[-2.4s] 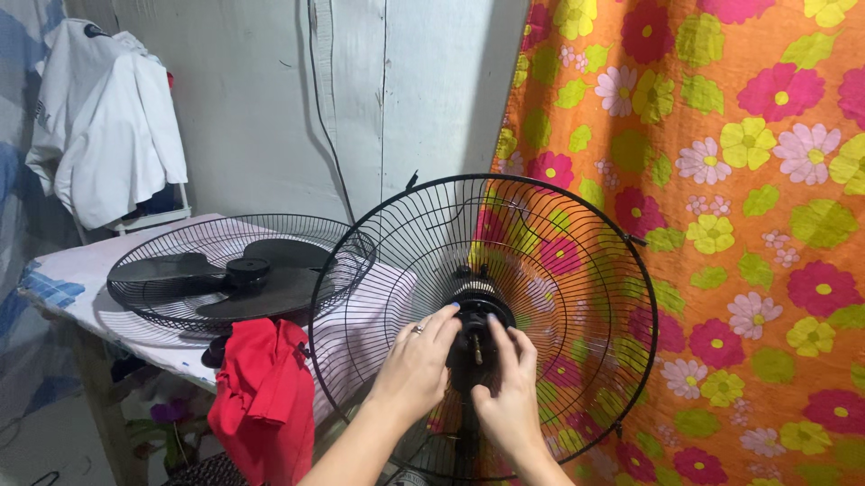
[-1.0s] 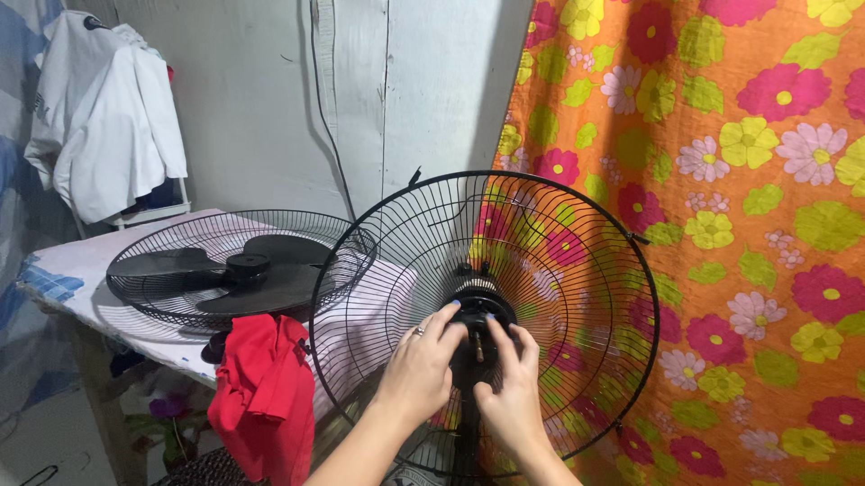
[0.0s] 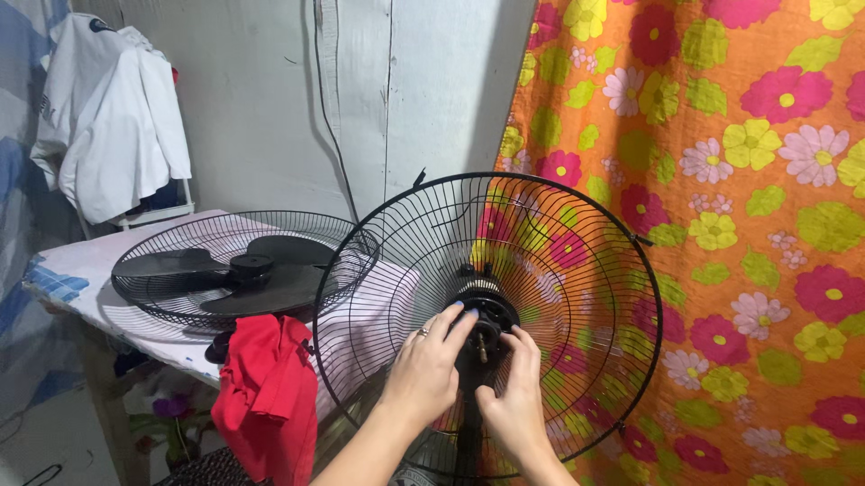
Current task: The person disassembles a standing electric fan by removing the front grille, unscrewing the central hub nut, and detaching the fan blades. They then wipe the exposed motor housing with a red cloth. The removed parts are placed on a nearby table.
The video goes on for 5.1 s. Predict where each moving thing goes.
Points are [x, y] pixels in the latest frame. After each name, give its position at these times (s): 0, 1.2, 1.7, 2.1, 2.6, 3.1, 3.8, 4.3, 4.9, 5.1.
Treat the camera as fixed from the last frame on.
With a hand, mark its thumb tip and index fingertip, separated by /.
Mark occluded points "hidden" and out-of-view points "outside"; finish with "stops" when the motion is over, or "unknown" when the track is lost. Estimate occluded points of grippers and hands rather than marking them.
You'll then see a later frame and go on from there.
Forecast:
black plastic hub nut: [481, 335] [483, 336] [485, 336] [483, 336] [486, 341] [487, 343] [479, 358] [444, 357] [213, 351] [215, 342]
left hand: [446, 365]/[466, 315] [449, 363]/[461, 334] [454, 357]/[477, 317] [456, 359]/[461, 345] [465, 347]/[482, 314] [471, 360]/[488, 318] [472, 394]/[476, 342] [444, 384]/[423, 337] [232, 349]/[186, 351] [233, 344]/[185, 345]
right hand: [484, 386]/[506, 330] [483, 389]/[495, 316] [488, 387]/[508, 326] [483, 388]/[486, 317] [485, 382]/[521, 315] [492, 384]/[519, 319] [489, 386]/[510, 327] [489, 386]/[513, 329] [497, 386]/[518, 331] [498, 383]/[521, 329]

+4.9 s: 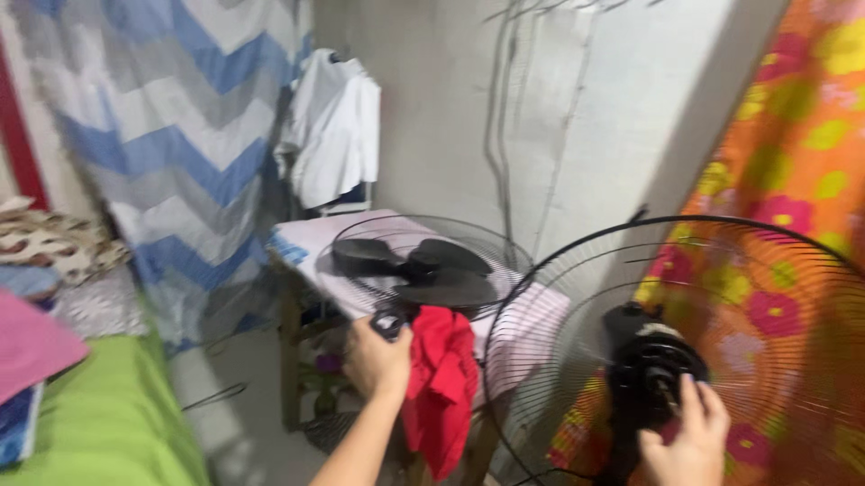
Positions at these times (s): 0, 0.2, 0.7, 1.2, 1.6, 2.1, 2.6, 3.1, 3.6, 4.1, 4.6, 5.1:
black rear wire fan grille: [676, 382] [676, 382] [676, 382] [676, 382] [676, 382] [676, 382] [676, 382] [647, 366] [643, 368] [646, 372] [650, 386] [672, 401]
black plastic hub nut: [388, 324] [387, 316] [382, 312] [386, 311] [396, 304] stops
left hand: [405, 326]/[371, 319] [403, 322]/[367, 314] [396, 315]/[372, 308] [387, 314]/[365, 298] [457, 297]/[447, 266] [641, 386]/[658, 348] [574, 361]/[547, 300] [536, 356]/[499, 295] [495, 330]/[501, 313] [492, 336]/[498, 315] [488, 346]/[496, 325] [488, 365]/[497, 343]
right hand: [652, 430]/[689, 376] [650, 428]/[691, 375] [657, 426]/[696, 387] [646, 429]/[696, 379] [645, 423]/[690, 371] [672, 428]/[707, 376] outside outside outside outside outside outside

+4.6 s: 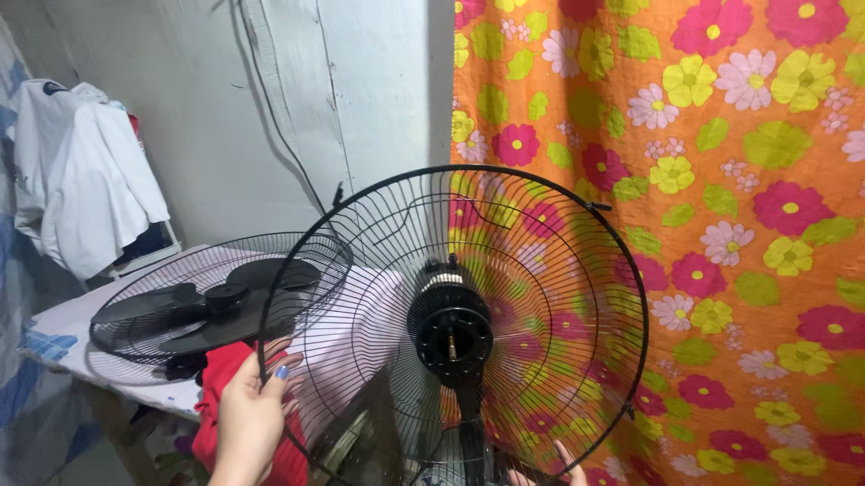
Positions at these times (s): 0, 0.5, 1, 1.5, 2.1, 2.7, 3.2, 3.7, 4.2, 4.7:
black rear wire fan grille: [453, 337] [464, 343] [433, 333] [343, 284] [221, 269] [226, 286] stops
red cloth: [236, 409] [236, 409] [236, 409] [236, 409] [236, 409] [236, 409] [236, 409] [265, 412] [363, 368] [460, 448]
left hand: [284, 371]/[290, 345] [273, 395]/[281, 367] [218, 427]/[235, 399] [171, 402]/[185, 385] [152, 333]/[166, 344] [168, 319]/[183, 332] [252, 364]/[207, 381] [270, 355]/[259, 348] [356, 351]/[344, 339] [453, 410]/[451, 414]
right hand: [542, 460]/[555, 428] [583, 474]/[591, 438] [624, 467]/[625, 412] [581, 398]/[578, 353] [556, 460]/[551, 439] [543, 480]/[531, 464] [492, 459]/[483, 439] [455, 446]/[449, 428] [402, 440]/[415, 380] [447, 447]/[458, 409]

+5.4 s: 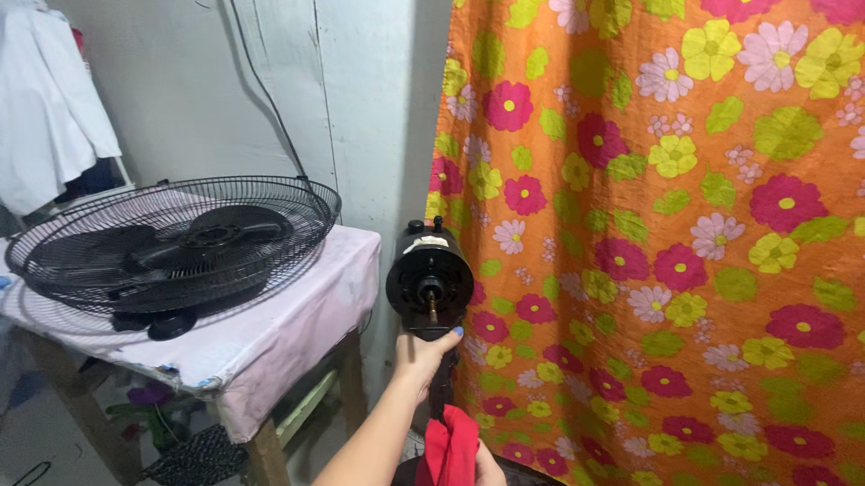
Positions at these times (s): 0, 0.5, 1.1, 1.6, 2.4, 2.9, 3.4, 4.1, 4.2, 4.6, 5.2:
red cloth: [451, 448] [510, 405] [434, 320] [441, 303] [477, 307] [398, 350] [500, 364] [466, 392] [498, 347] [494, 401] [574, 426]
black fan motor on stand: [430, 278] [432, 289] [432, 331] [438, 326] [463, 337] [449, 344] [436, 307] [435, 315] [430, 314] [428, 324] [433, 323]
left hand: [459, 336]/[447, 326] [455, 351]/[428, 335] [447, 389]/[433, 381] [417, 378]/[430, 374] [426, 383]/[441, 366] [459, 391]/[426, 354] [450, 379]/[437, 357] [452, 384]/[439, 378] [453, 389]/[439, 381] [438, 399]/[437, 380] [455, 387]/[439, 378]
right hand: [460, 445]/[461, 416] [529, 391]/[535, 361] [388, 299]/[398, 276] [472, 280]/[460, 276] [400, 326]/[411, 309] [407, 302]/[393, 299] [414, 364]/[424, 341] [453, 400]/[454, 392] [473, 346]/[480, 326] [405, 308]/[412, 295] [585, 299]/[604, 307]

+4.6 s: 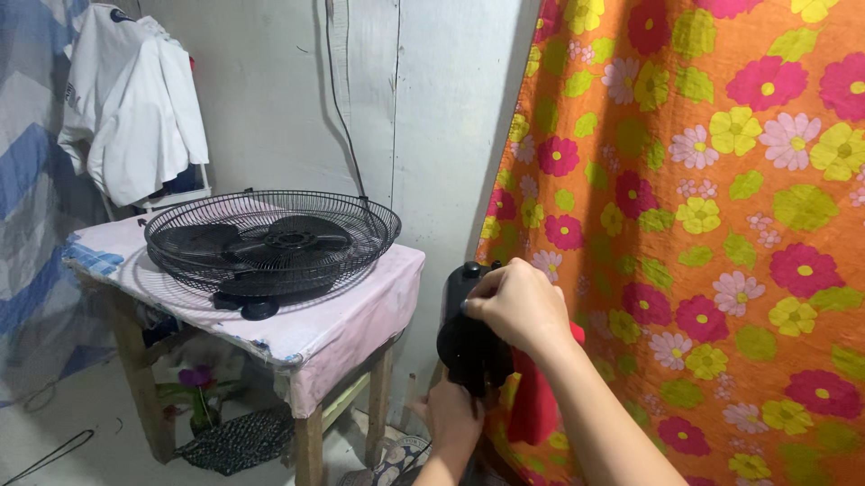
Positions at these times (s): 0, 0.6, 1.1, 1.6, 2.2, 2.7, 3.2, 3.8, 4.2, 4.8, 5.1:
red cloth: [538, 392] [592, 438] [500, 316] [514, 415] [489, 441] [533, 371] [505, 374] [472, 281] [488, 277] [482, 285] [505, 293]
black fan motor on stand: [474, 331] [480, 330] [472, 324] [481, 325] [477, 321] [484, 330] [468, 328] [472, 336] [465, 337] [484, 344] [482, 348]
left hand: [472, 400]/[472, 384] [489, 391]/[474, 381] [480, 390]/[467, 375] [476, 390]/[467, 378] [480, 393]/[475, 384] [476, 397]/[472, 391] [465, 388]/[464, 384] [479, 400]/[467, 395] [476, 394]/[471, 380] [495, 420]/[478, 410] [498, 412]/[482, 390]
right hand: [472, 308]/[475, 300] [612, 328]/[627, 338] [486, 364]/[483, 337] [566, 375]/[544, 376] [521, 391]/[527, 399] [590, 322]/[597, 321] [504, 307]/[502, 293] [448, 283]/[461, 272] [501, 276]/[511, 279] [481, 255]/[456, 281] [524, 270]/[501, 280]

